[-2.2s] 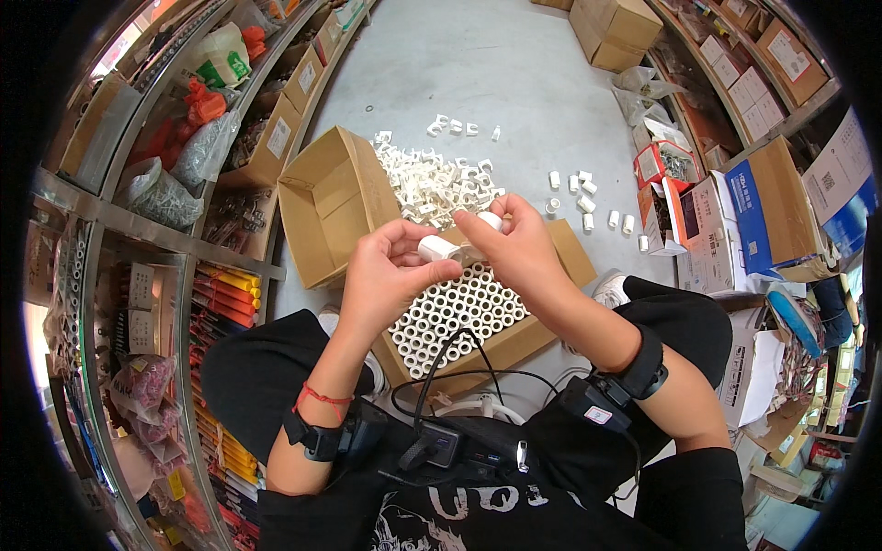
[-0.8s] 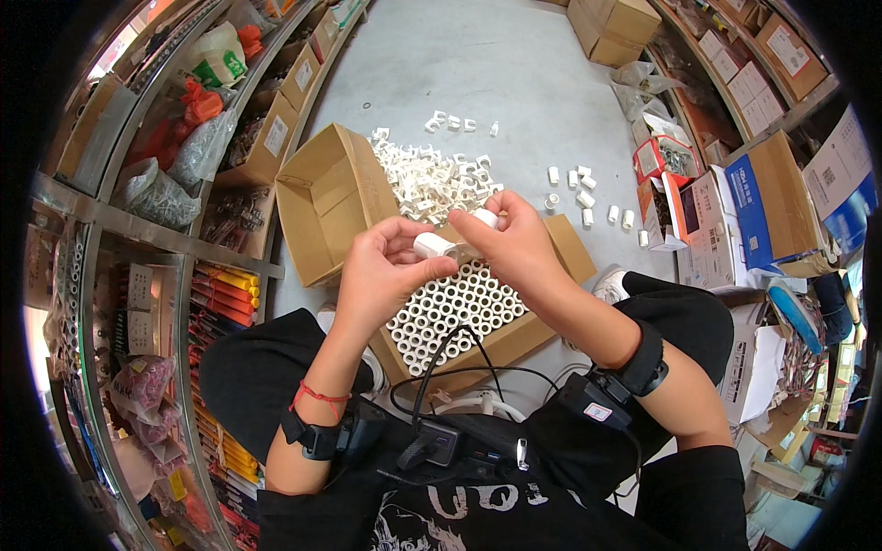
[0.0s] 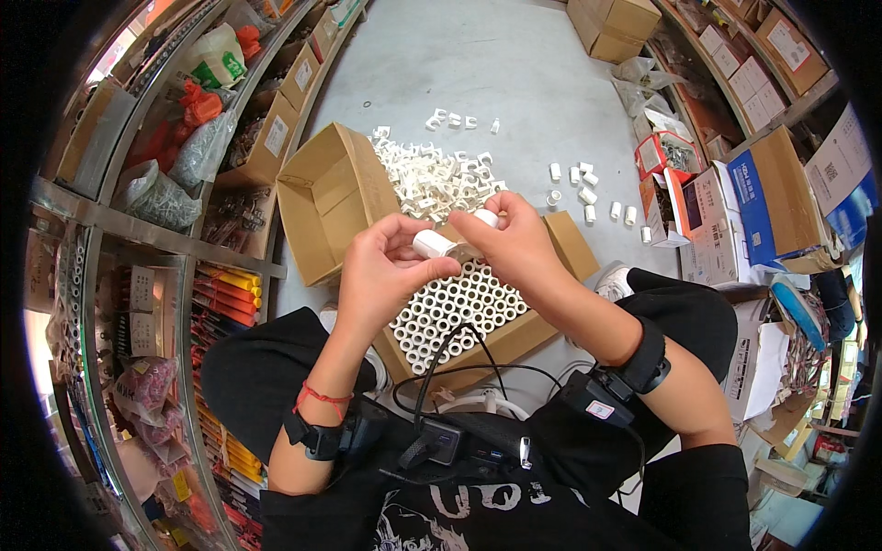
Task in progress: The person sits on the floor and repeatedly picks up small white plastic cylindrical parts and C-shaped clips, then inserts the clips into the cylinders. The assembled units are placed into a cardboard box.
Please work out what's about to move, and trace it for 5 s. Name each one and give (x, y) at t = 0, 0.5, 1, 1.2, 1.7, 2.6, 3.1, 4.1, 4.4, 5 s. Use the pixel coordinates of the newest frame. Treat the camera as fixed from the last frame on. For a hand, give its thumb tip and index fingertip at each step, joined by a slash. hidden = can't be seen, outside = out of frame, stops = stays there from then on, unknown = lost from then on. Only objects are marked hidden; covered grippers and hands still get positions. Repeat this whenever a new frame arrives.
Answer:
white plastic cylindrical fitting: (434, 245) (433, 246) (433, 249) (434, 249) (413, 243) (403, 271) (402, 272) (397, 251) (399, 246) (421, 255)
white plastic cylindrical fitting: (482, 222) (484, 223) (484, 225) (484, 224) (463, 233) (463, 249) (462, 250) (450, 231) (441, 210) (453, 228)
left hand: (452, 266)/(434, 230) (454, 262)/(433, 232) (460, 266)/(431, 243) (461, 266)/(430, 243) (455, 255)/(424, 220) (466, 293)/(425, 241) (464, 296)/(423, 240) (447, 256)/(429, 229) (436, 245)/(432, 221) (459, 273)/(441, 194)
right hand: (454, 217)/(485, 226) (454, 216)/(483, 226) (454, 217)/(475, 222) (455, 217)/(471, 223) (444, 221)/(448, 226) (463, 273)/(456, 227) (462, 274)/(457, 229) (458, 254)/(461, 195) (452, 252)/(448, 185) (472, 248)/(442, 207)

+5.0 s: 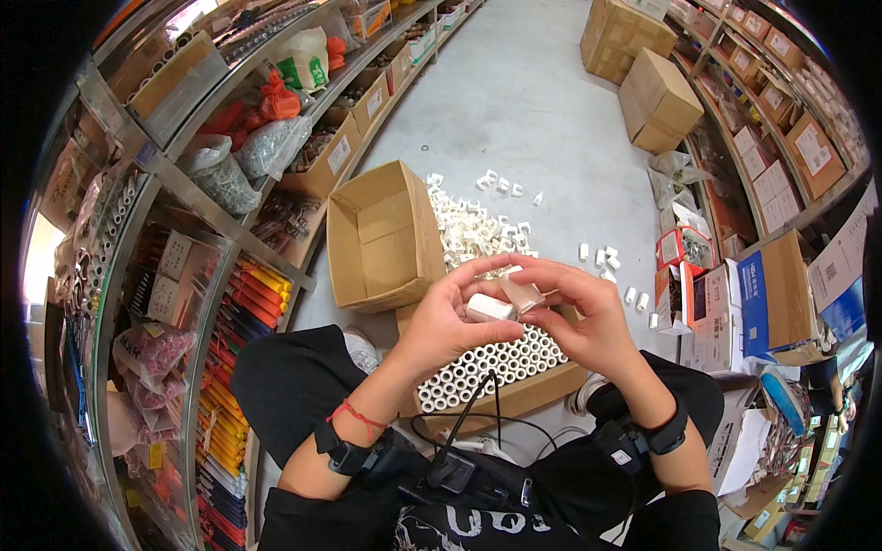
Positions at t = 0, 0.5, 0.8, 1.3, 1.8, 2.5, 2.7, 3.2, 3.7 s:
white plastic cylindrical fitting: (489, 309) (497, 323) (495, 318) (506, 332) (501, 370) stops
white plastic cylindrical fitting: (521, 292) (509, 300) (507, 296) (506, 318) (504, 355) (506, 363) stops
left hand: (520, 329)/(513, 261) (527, 350)/(531, 285) (527, 338)/(524, 283) (458, 255)/(468, 253) (435, 273)/(445, 271) stops
right hand: (532, 311)/(520, 275) (538, 311)/(536, 295) (524, 321)/(525, 298) (521, 328)/(515, 319) (505, 367)/(506, 365) (506, 372)/(502, 362) (507, 374)/(506, 360) (508, 377)/(509, 370) (508, 379)/(509, 367)

